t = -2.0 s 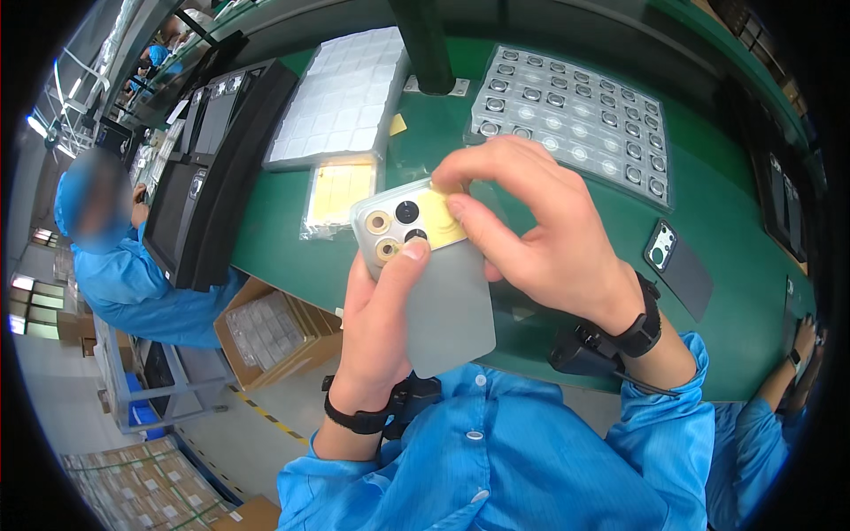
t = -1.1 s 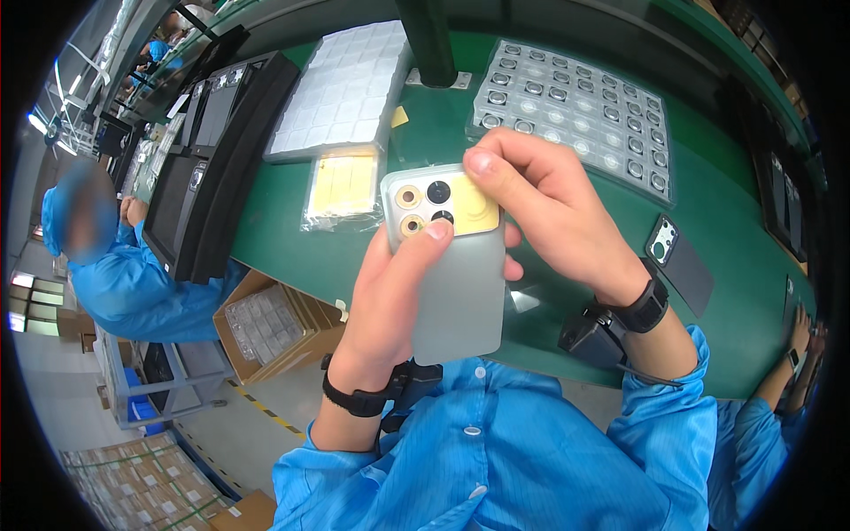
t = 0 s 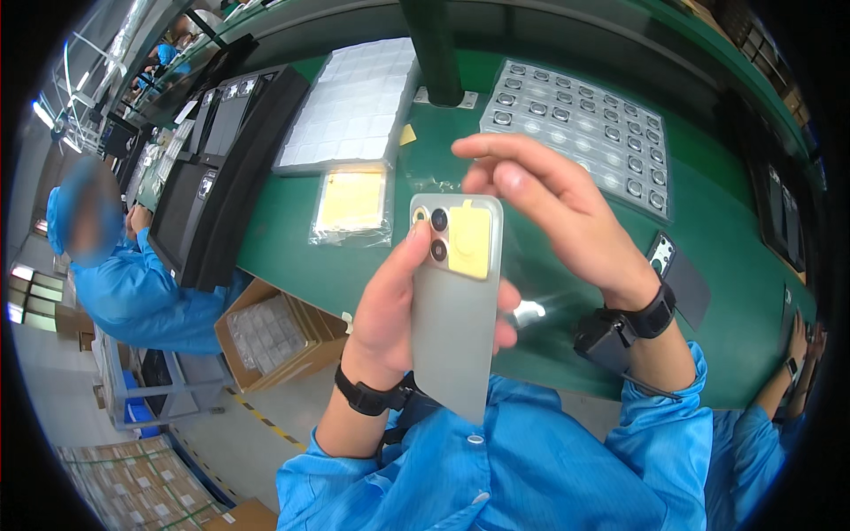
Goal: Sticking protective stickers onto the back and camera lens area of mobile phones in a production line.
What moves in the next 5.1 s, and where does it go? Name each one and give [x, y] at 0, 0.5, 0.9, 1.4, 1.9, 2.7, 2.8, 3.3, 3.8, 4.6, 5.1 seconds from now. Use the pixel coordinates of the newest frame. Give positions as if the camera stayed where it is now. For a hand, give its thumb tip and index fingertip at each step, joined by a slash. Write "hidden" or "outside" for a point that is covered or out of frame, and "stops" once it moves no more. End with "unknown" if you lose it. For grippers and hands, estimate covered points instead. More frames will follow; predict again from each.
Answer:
pale green phone back cover with black inside: [454, 303] [475, 292] [492, 296] [485, 247] [136, 182] [206, 200] [193, 214] stops
pale green phone back cover with black inside: [683, 279] [683, 279] [683, 279] [683, 279] [683, 279] [683, 279] [683, 279] [676, 270] [495, 243] [451, 261] [469, 252]
small round black lens part: [525, 148] [525, 148] [525, 148] [525, 148] [525, 148] [525, 148] [525, 148] [525, 148] [525, 148] [525, 143] [486, 200]
left hand: [401, 216]/[486, 231] [434, 226]/[476, 219] [476, 235]/[483, 250] [444, 254]/[445, 215] [116, 193]/[110, 178] [199, 215]/[196, 189] [184, 229]/[183, 200] [281, 196]/[283, 146] [477, 211]/[507, 187] [450, 245]/[453, 206] [481, 226]/[464, 178]
right hand: [496, 172]/[462, 155] [495, 218]/[492, 215] [483, 218]/[487, 223] [501, 165]/[500, 192] [526, 177]/[500, 189] outside [654, 360]/[659, 352] [673, 298]/[685, 252] [529, 261]/[532, 232] [527, 149]/[516, 137] [504, 186]/[487, 170]

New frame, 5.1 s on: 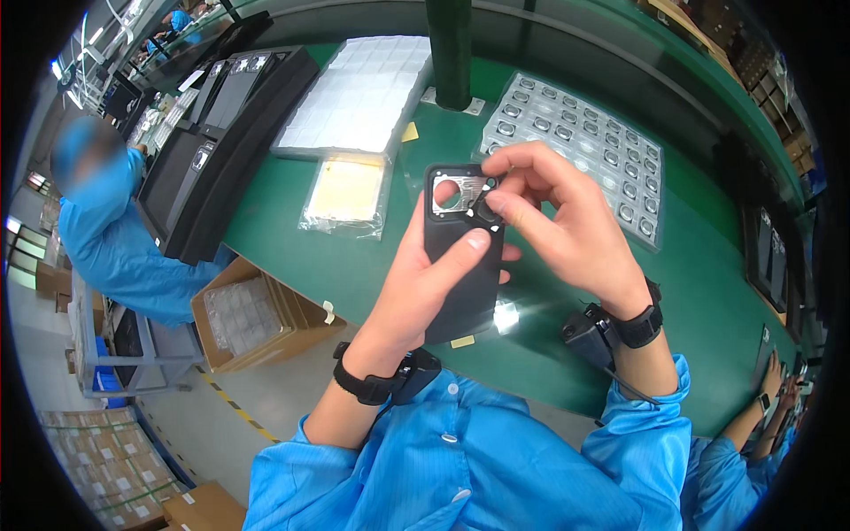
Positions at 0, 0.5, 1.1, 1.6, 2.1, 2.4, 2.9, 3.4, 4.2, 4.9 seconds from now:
pale green phone back cover with black inside: [464, 255] [460, 251] [475, 273] [467, 277] [479, 283] [482, 282] [437, 214] [395, 335] [411, 286] [418, 294]
small round black lens part: [487, 206] [474, 209] [468, 213] [464, 219] [473, 220] [473, 215] [445, 246] [415, 280] [408, 229] [426, 237]
left hand: [479, 231]/[467, 182] [474, 231]/[450, 177] [491, 256]/[485, 194] [480, 260]/[472, 195] [471, 228]/[497, 199] [455, 208]/[486, 187] [467, 248]/[444, 149] [395, 317]/[382, 241] [397, 248]/[430, 236] [403, 254]/[441, 236]
right hand: [507, 195]/[491, 177] [492, 214]/[481, 198] [486, 216]/[494, 201] [485, 221]/[486, 198] [489, 211]/[478, 184] [492, 210]/[497, 164] [490, 258]/[473, 226] [442, 265]/[417, 277] [468, 331]/[460, 305] [478, 339]/[477, 322]

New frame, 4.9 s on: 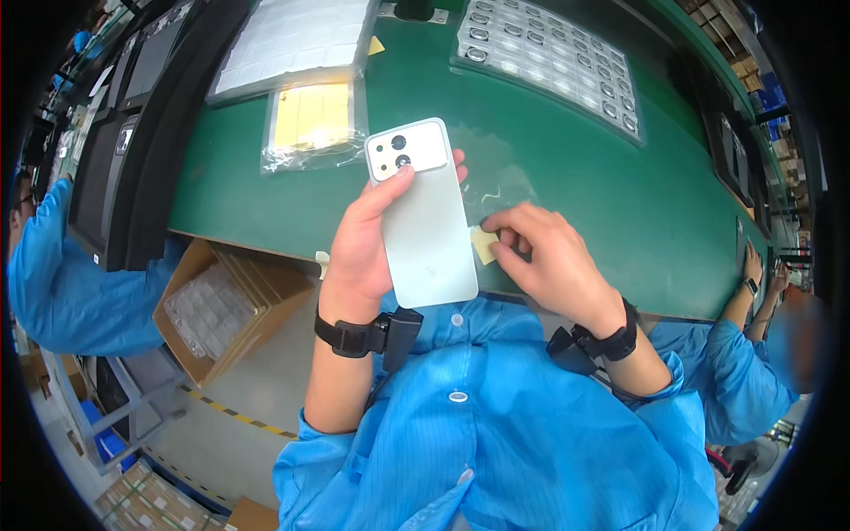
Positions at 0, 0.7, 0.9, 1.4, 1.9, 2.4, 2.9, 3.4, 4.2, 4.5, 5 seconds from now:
pale green phone back cover with black inside: [424, 215] [428, 227] [429, 227] [451, 230] [437, 228] [448, 221] [434, 200] [569, 127] [577, 139] stops
small round black lens part: [428, 145] [437, 161] [440, 164] [477, 167] [458, 165] [465, 158] [509, 112] [575, 47] [597, 71] [586, 68] hidden
yellow protective sticker: [485, 246] [489, 249] [490, 248] [488, 249] [487, 250] [502, 252] [600, 160] [639, 59] [656, 89] [637, 89] [626, 82]
left hand: [408, 167]/[438, 144] [415, 180]/[445, 158] [417, 182]/[443, 154] [456, 185]/[479, 159] [441, 185]/[466, 159] [450, 175]/[466, 151] [441, 147]/[463, 125] [573, 54]/[569, 60] [591, 61]/[579, 74] [574, 62]/[580, 79] [582, 64]/[583, 83]
right hand: [504, 250]/[497, 232] [503, 239]/[498, 234] [504, 240]/[499, 236] [508, 254]/[509, 243] [496, 241]/[503, 239] [525, 251]/[526, 245] [603, 145]/[605, 128] [628, 64]/[629, 41] [650, 97]/[643, 80] [631, 94]/[617, 78] [621, 85]/[607, 70]

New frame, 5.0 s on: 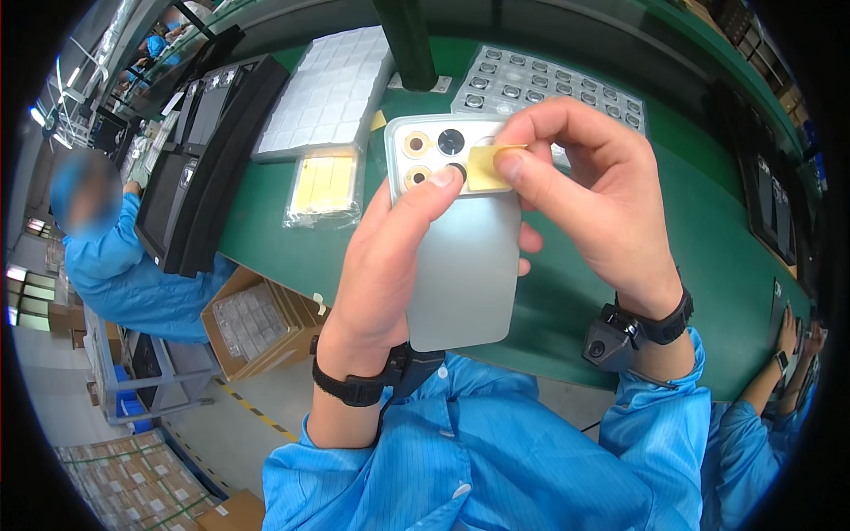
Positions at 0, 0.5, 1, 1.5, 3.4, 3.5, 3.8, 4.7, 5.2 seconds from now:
pale green phone back cover with black inside: [460, 234] [461, 230] [461, 232] [459, 233] [464, 261] [458, 262] [462, 260] [450, 263] [446, 266]
yellow protective sticker: [489, 169] [498, 155] [487, 166] [484, 165] [509, 188] [502, 189] [511, 190] [496, 210] [499, 209]
left hand: [444, 160]/[501, 163] [439, 153]/[500, 157] [444, 156]/[497, 155] [438, 154]/[497, 156] [474, 217]/[497, 183] [472, 218]/[497, 184] [474, 216]/[496, 182] [470, 234]/[494, 191] [475, 230]/[501, 192]
right hand: [507, 166]/[500, 150] [511, 151]/[503, 139] [506, 162]/[499, 146] [503, 163]/[497, 145] [479, 186]/[500, 197] [478, 187]/[501, 198] [485, 181]/[503, 192] [485, 179]/[501, 200] [494, 175]/[502, 198]

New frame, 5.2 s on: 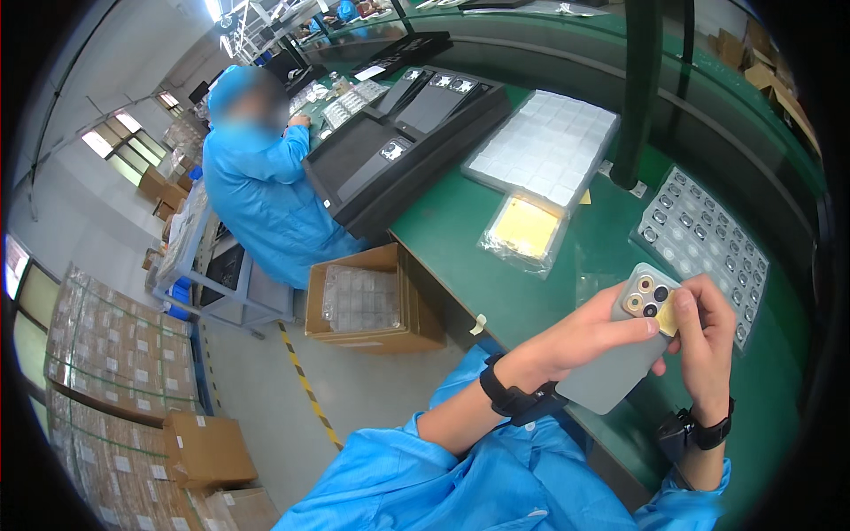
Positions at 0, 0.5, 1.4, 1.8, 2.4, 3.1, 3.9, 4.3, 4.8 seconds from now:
pale green phone back cover with black inside: [620, 340] [624, 340] [628, 333] [618, 335] [625, 332] [627, 339] [629, 324] stops
yellow protective sticker: [669, 315] [669, 309] [665, 301] [657, 304] [659, 297] [669, 296] [658, 285] [653, 284] [650, 276]
left hand: [658, 323]/[675, 303] [659, 319]/[675, 302] [656, 310]/[668, 289] [648, 311]/[660, 291] [654, 306]/[663, 290] [656, 308]/[669, 293] [643, 298]/[656, 276] [638, 298]/[647, 275] [637, 292]/[655, 278]
right hand: [679, 290]/[672, 308] [687, 289]/[675, 298] [669, 281]/[671, 297] [659, 283]/[664, 301] [660, 280]/[662, 295] [684, 268]/[667, 299] [674, 281]/[679, 256] [667, 283]/[665, 271] [679, 270]/[661, 262]

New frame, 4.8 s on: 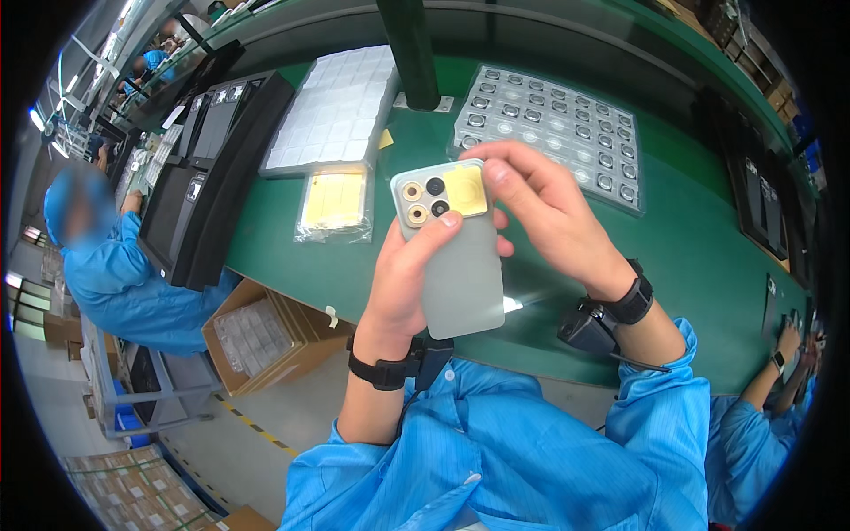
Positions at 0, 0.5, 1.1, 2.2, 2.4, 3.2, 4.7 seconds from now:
pale green phone back cover with black inside: [456, 251] [457, 259] [470, 271] [455, 279] [455, 268] [165, 280] [194, 210]
yellow protective sticker: [465, 190] [468, 197] [501, 204] [474, 216] [477, 209] [139, 247] hidden
left hand: [455, 214]/[479, 187] [412, 199]/[480, 195] [446, 207]/[497, 206] [390, 200]/[481, 201] [398, 189]/[486, 194] [117, 278]/[140, 236] [201, 197]/[193, 187]
right hand: [495, 167]/[472, 168] [483, 228]/[457, 192] [479, 215]/[476, 194] [479, 176]/[471, 210] [489, 166]/[476, 202] [484, 194]/[475, 199] [474, 207]/[470, 210]

